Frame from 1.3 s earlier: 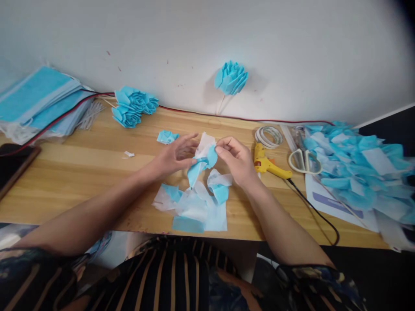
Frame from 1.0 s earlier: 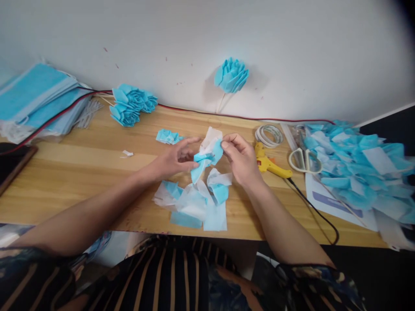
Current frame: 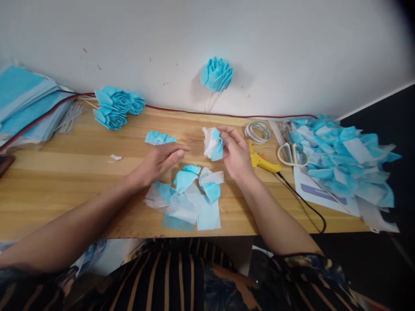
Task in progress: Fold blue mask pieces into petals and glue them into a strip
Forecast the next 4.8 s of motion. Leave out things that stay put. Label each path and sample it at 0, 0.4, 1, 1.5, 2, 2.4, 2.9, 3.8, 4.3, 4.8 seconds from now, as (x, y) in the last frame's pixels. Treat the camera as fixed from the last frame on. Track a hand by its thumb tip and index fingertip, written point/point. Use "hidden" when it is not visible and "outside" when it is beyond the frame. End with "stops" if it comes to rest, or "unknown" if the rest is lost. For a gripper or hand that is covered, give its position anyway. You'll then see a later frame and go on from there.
blue and white mask square: (213, 143) (207, 155) (205, 145) (205, 143) (197, 149) (191, 145) (190, 135) (187, 131) (194, 137) (193, 139)
left hand: (186, 152)/(191, 153) (194, 151)/(195, 132) (198, 141)/(189, 145) (196, 139)/(188, 140) (197, 138)/(196, 137) (190, 135)/(186, 141) (183, 126)/(181, 136) (178, 121)/(175, 133) (188, 129)/(187, 136) (191, 133)/(186, 141)
right hand: (220, 132)/(218, 131) (210, 140)/(209, 132) (235, 126)/(214, 129) (210, 142)/(213, 148) (204, 149)/(204, 152) (205, 148)/(204, 136) (217, 143)/(212, 139) (208, 152)/(204, 140) (204, 148)/(202, 147) (207, 146)/(206, 142)

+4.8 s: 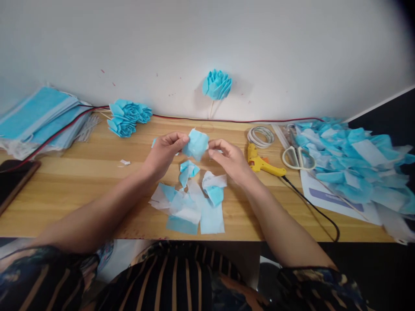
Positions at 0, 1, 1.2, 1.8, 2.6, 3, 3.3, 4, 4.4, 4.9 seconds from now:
blue and white mask square: (196, 144) (199, 134) (199, 136) (206, 147) (201, 144) (203, 148) (205, 150) (204, 155) (210, 147) (197, 145)
left hand: (193, 138)/(189, 146) (197, 138)/(187, 158) (195, 140)/(186, 154) (201, 147)/(194, 159) (191, 139)/(184, 154) (196, 144)/(189, 157) (197, 147)/(191, 158) (199, 149)/(193, 159) (208, 152)/(206, 152) (188, 138)/(186, 150)
right hand: (209, 150)/(208, 147) (207, 147)/(201, 150) (200, 155)/(193, 153) (210, 144)/(214, 146) (211, 143)/(214, 146) (204, 152)/(212, 120) (205, 151)/(207, 125) (208, 153)/(202, 132) (213, 143)/(213, 127) (206, 148)/(213, 119)

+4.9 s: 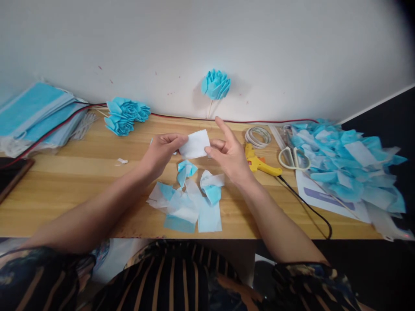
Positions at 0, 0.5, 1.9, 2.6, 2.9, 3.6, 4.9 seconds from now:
left hand: (186, 137)/(184, 149) (188, 137)/(183, 148) (196, 139)/(193, 142) (192, 153)/(197, 133) (193, 155)/(201, 134) (198, 145)/(193, 155) (196, 150)/(189, 160)
right hand: (204, 147)/(211, 118) (215, 145)/(208, 130) (205, 151)/(206, 153) (200, 156)/(204, 131) (201, 155)/(200, 131) (204, 148)/(204, 127) (202, 150)/(203, 150)

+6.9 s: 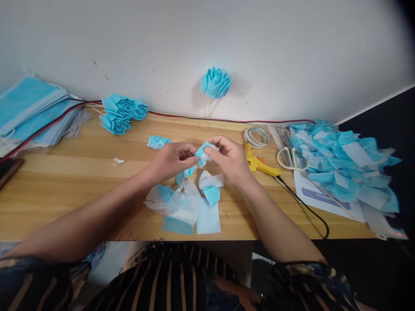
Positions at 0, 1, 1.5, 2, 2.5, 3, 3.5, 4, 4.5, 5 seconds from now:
blue and white mask square: (205, 154) (200, 157) (196, 158) (201, 149) (201, 152) (193, 143) (193, 141) (195, 141) (197, 144) (196, 144)
yellow hot glue gun: (255, 163) (255, 163) (255, 163) (255, 163) (255, 163) (253, 159) (246, 154) (238, 147) stops
left hand: (199, 159)/(195, 162) (197, 152)/(192, 159) (199, 149)/(192, 158) (196, 145)/(188, 157) (193, 140)/(192, 148) (189, 139)/(186, 144) (189, 136)/(186, 143) (188, 135)/(188, 145) (191, 138)/(189, 147) (191, 137)/(189, 148)
right hand: (204, 149)/(203, 146) (210, 151)/(202, 155) (211, 150)/(200, 149) (202, 149)/(203, 153) (203, 151)/(209, 157) (255, 155)/(244, 138) unknown

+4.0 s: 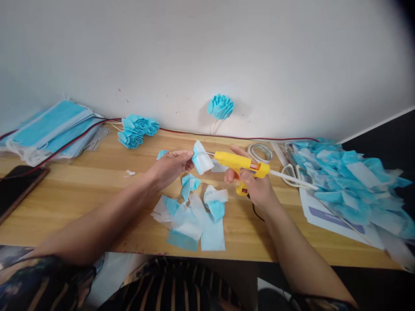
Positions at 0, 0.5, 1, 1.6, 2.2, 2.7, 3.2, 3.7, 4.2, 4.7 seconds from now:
blue and white mask square: (202, 158) (203, 161) (203, 161) (203, 162) (204, 163) (203, 164) (208, 163) (207, 167) (207, 171) (197, 156)
yellow hot glue gun: (241, 166) (240, 167) (240, 168) (255, 168) (268, 186) stops
left hand: (196, 153)/(196, 161) (199, 156)/(197, 163) (199, 155)/(196, 164) (198, 157)/(195, 165) (202, 160)/(198, 166) (205, 161)/(201, 166) (206, 159)/(203, 159) (205, 168)/(201, 169) (207, 168)/(203, 171) (197, 153)/(193, 160)
right hand: (238, 168)/(224, 157) (233, 169)/(222, 159) (231, 172)/(224, 156) (250, 176)/(257, 151) (239, 179)/(240, 148) (207, 168)/(204, 138) (212, 164)/(207, 137) (212, 163)/(209, 137) (210, 162)/(208, 140) (205, 170)/(192, 166)

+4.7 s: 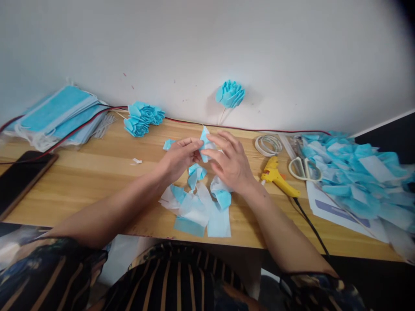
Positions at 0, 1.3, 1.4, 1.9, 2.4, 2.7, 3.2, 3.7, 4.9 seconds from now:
blue and white mask square: (206, 144) (211, 145) (212, 145) (210, 146) (210, 146) (211, 146) (213, 147) (217, 155) (208, 141)
yellow hot glue gun: (275, 175) (275, 175) (275, 175) (273, 173) (272, 172) (274, 168) (296, 162) (264, 165) (277, 170)
left hand: (207, 141)/(202, 148) (211, 149)/(207, 153) (212, 149)/(209, 152) (211, 151)/(202, 159) (210, 153)/(202, 161) (213, 153)/(202, 161) (214, 154)/(204, 160) (215, 159)/(212, 162) (208, 145)/(199, 154)
right hand: (213, 159)/(200, 155) (216, 150)/(214, 144) (216, 150)/(215, 147) (237, 146)/(233, 135) (287, 190)/(280, 170) (285, 183)/(280, 163) (299, 158)/(267, 154) (265, 164)/(239, 150) (271, 178)/(276, 149)

